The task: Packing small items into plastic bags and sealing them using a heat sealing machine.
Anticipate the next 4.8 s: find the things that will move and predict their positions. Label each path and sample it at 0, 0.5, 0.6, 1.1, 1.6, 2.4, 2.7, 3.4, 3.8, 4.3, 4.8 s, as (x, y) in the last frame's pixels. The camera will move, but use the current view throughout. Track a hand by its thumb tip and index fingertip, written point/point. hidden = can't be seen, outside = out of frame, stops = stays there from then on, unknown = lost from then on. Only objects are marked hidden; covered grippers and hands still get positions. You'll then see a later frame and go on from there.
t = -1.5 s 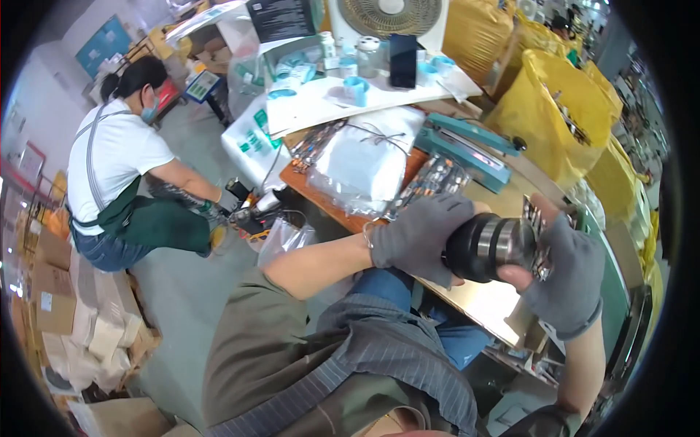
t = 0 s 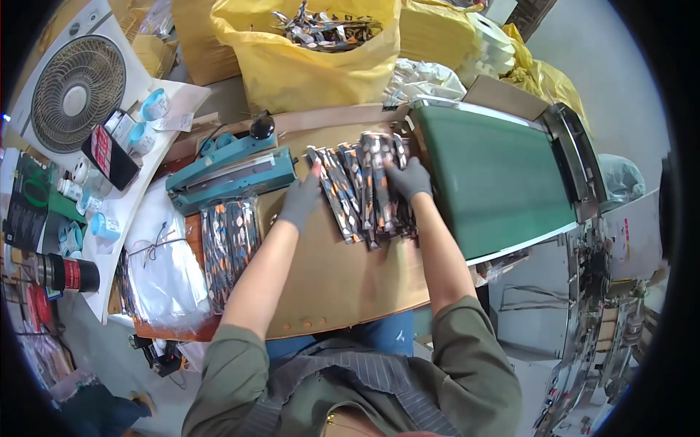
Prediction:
bundle of patterned sachets: (363, 188) (339, 214) (332, 241) (305, 382) (293, 382) (330, 368) (326, 355) (337, 292) (290, 367) (252, 251) (233, 238)
small clear plastic bag: hidden hidden hidden hidden (168, 294) (325, 285) (317, 337) (339, 260) (294, 332) (257, 241) (240, 237)
teal heat sealer with lever: (230, 173) (230, 173) (230, 173) (230, 173) (230, 173) (230, 173) (230, 173) (230, 173) (230, 173) (214, 169) (223, 175)
left hand: (316, 171)/(315, 180) (343, 261)/(313, 191) (338, 279)/(311, 206) (281, 328)/(281, 300) (148, 283)/(160, 282) (308, 348)/(299, 349) (342, 364)/(323, 367) (285, 248)/(291, 232) (296, 318)/(296, 296) (255, 223)/(249, 205) (226, 224)/(210, 220)
right hand: (378, 162)/(403, 165) (348, 252)/(348, 175) (342, 276)/(343, 184) (285, 319)/(279, 315) (257, 316)/(241, 296) (331, 297)/(305, 283) (350, 332)/(358, 324) (405, 213)/(403, 210) (328, 287)/(337, 272) (246, 106)/(267, 97) (270, 134)/(278, 135)

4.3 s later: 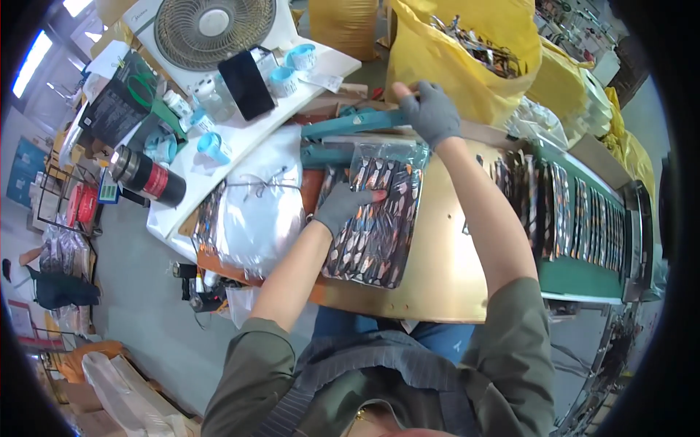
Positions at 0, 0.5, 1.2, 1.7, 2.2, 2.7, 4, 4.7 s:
sealed pack of patterned sachets: (328, 197) (328, 197) (358, 288) (424, 327) (313, 344) (240, 363) (244, 183) (242, 305)
bundle of patterned sachets: (374, 219) (358, 208) (361, 243) (437, 308) (320, 318) (237, 355) (250, 156) (242, 292)
small clear plastic bag: (374, 213) (358, 206) (360, 241) (437, 308) (320, 318) (237, 355) (250, 156) (242, 292)
large clear plastic bag: hidden hidden hidden (275, 316) (257, 339) (242, 407) (354, 337) (286, 350)
left hand: (382, 196)/(376, 178) (351, 187)/(330, 178) (351, 244)/(354, 245) (319, 325)/(311, 336) (225, 344)/(229, 340) outside/(364, 436) outside (283, 358)/(277, 356)
right hand: (413, 90)/(430, 90) (413, 123)/(419, 126) (380, 275)/(376, 253) (458, 328)/(438, 312) (340, 328)/(326, 321) (277, 374)/(244, 356) (280, 308)/(286, 276) (312, 375)/(308, 367)

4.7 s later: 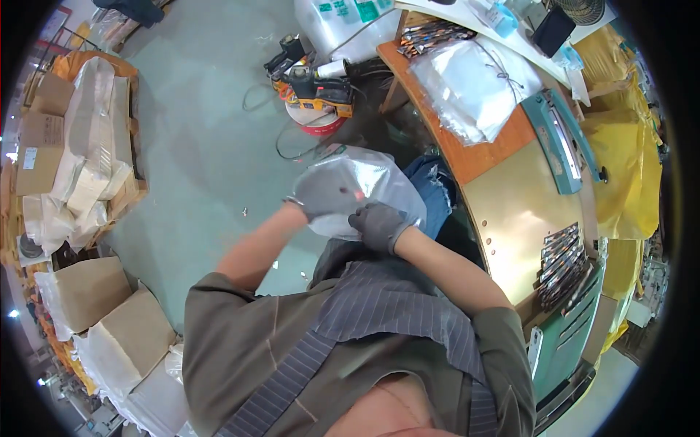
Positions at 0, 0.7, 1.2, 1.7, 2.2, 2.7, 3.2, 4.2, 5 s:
sealed pack of patterned sachets: (480, 115) (362, 169) (385, 159) hidden hidden hidden hidden hidden hidden
bundle of patterned sachets: (485, 111) (362, 166) (386, 157) hidden hidden hidden hidden hidden hidden
small clear plastic bag: (485, 111) (362, 166) (386, 157) hidden hidden hidden hidden hidden hidden
large clear plastic bag: (361, 191) (362, 155) (362, 148) (418, 164) stops
bundle of patterned sachets: (562, 264) (562, 264) (562, 264) (558, 256) (553, 236) (579, 229) (513, 267) (515, 300) (580, 272)
small clear plastic bag: hidden hidden hidden hidden hidden hidden hidden (554, 241) (569, 242)
left hand: (356, 194)/(340, 188) (310, 57)/(295, 69) (311, 144)/(294, 124) (525, 170)/(527, 149) (565, 220)/(550, 221) (547, 246)/(567, 211) (496, 170)/(487, 159) (548, 266)/(548, 255) (574, 191)/(570, 183)
right hand: (359, 235)/(358, 224) (365, 220)/(364, 209) (365, 216)/(360, 187) (568, 251)/(582, 271) (565, 227)/(552, 222) (568, 240)/(593, 219) (543, 233)/(535, 223) (552, 244)/(559, 217) (588, 260)/(591, 261)

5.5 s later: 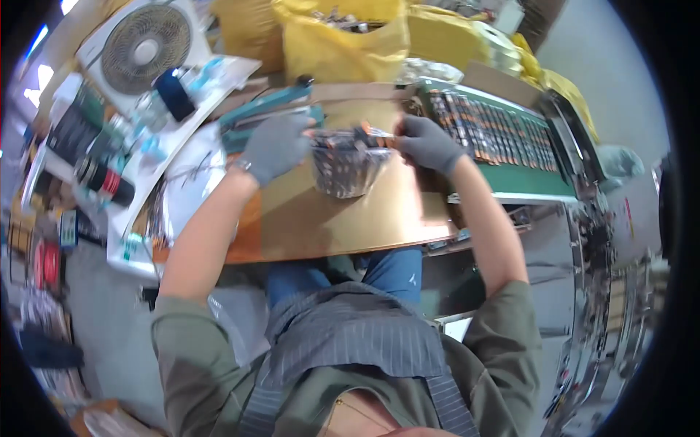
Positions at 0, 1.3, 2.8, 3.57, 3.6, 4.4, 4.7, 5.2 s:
bundle of patterned sachets: (350, 161) (300, 164) (279, 171) (260, 186) (251, 199) stops
small clear plastic bag: (350, 163) (302, 169) (279, 169) (260, 184) (251, 199) stops
bundle of patterned sachets: (492, 133) (492, 133) (492, 133) (492, 133) (492, 133) (492, 133) (492, 133) (388, 137)
small clear plastic bag: hidden hidden hidden hidden hidden (287, 182) (326, 205) (307, 164)
left hand: (311, 129)/(312, 123) (254, 152)/(258, 149) (270, 147)/(270, 150) (250, 181)/(248, 184) (240, 181)/(236, 184) (286, 180)/(294, 182) (304, 181)/(316, 174) (357, 146)/(337, 144)
right hand: (399, 135)/(401, 131) (346, 131)/(355, 138) (292, 91)/(301, 90) (322, 206)/(336, 174) (329, 215)/(341, 183) (307, 187)/(309, 182) (361, 177)/(367, 168) (379, 136)/(412, 114)

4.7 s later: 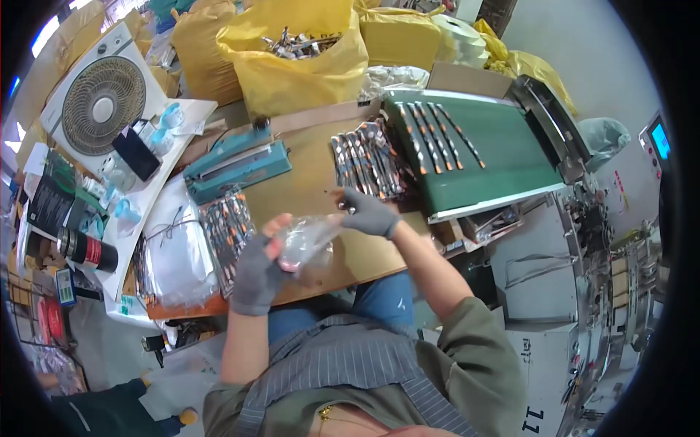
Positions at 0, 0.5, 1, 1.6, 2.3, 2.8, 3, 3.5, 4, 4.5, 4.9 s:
bundle of patterned sachets: (369, 162) (358, 172) (342, 186) (303, 198) (326, 303) (328, 286) (329, 281) (315, 173) (313, 212) (262, 215) (260, 224)
small clear plastic bag: (306, 240) (280, 201) (280, 201) (280, 201) (246, 228) (318, 266) (318, 273) (310, 172) (316, 204) (268, 211) (261, 221)
left hand: (269, 242)/(282, 228) (329, 173)/(308, 172) (324, 171)/(319, 182) (312, 226)/(291, 184) (253, 217)/(257, 202) (313, 311)/(301, 315) (322, 282)/(311, 284) (265, 158)/(262, 156) (266, 178)/(270, 182) (240, 194)/(232, 164) (249, 200)/(248, 198)
right hand: (335, 212)/(341, 199) (351, 159)/(384, 127) (348, 158)/(366, 154) (302, 217)/(302, 153) (289, 242)/(278, 241) (333, 290)/(312, 285) (338, 263)/(341, 249) (338, 155)/(345, 144) (363, 161)/(364, 156) (272, 159)/(288, 167) (236, 111)/(248, 103)

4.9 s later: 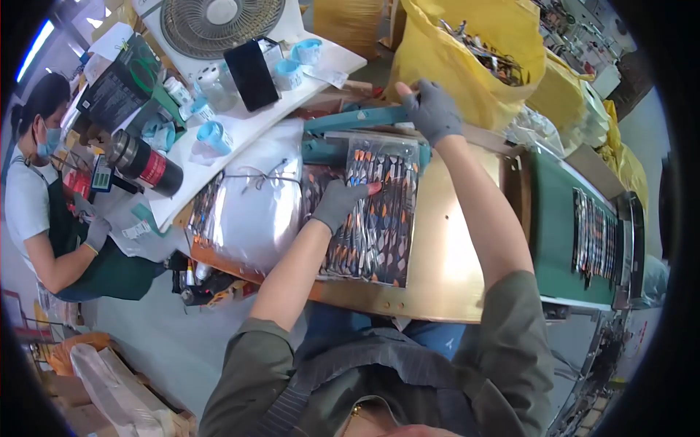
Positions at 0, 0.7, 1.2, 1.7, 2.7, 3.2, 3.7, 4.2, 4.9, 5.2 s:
large clear plastic bag: (214, 340) (214, 340) (214, 340) (274, 346) (211, 322) (212, 311) stops
bundle of patterned sachets: (319, 202) (319, 202) (345, 274) (166, 359) hidden hidden hidden hidden hidden hidden
small clear plastic bag: (319, 202) (319, 202) (345, 274) (166, 359) hidden hidden hidden hidden hidden hidden
bundle of patterned sachets: (372, 216) (368, 203) (346, 252) (153, 361) hidden hidden hidden hidden hidden hidden
small clear plastic bag: (372, 212) (368, 201) (346, 252) (153, 361) hidden hidden hidden hidden hidden hidden
small clear plastic bag: hidden hidden hidden hidden hidden (262, 219) (349, 236) (409, 279) (373, 191) (373, 191)
bundle of patterned sachets: (595, 235) (595, 235) (595, 235) (595, 235) (595, 235) (595, 235) (595, 235) (595, 235) (445, 210) (450, 209)
left hand: (377, 189)/(371, 183) (324, 208)/(299, 202) (339, 247)/(337, 237) (247, 366)/(239, 360) (167, 365)/(176, 372) (255, 226)/(249, 221) (364, 249)/(368, 252) (407, 294)/(420, 275) (425, 217)/(410, 191) (431, 219)/(418, 189)
right hand: (410, 90)/(423, 88) (418, 122)/(424, 125) (375, 266)/(356, 250) (198, 377)/(162, 329) (223, 313)/(194, 293) (404, 284)/(416, 259) (401, 283)/(410, 261) (441, 255)/(448, 235) (555, 196)/(569, 191) (577, 236)/(583, 237)

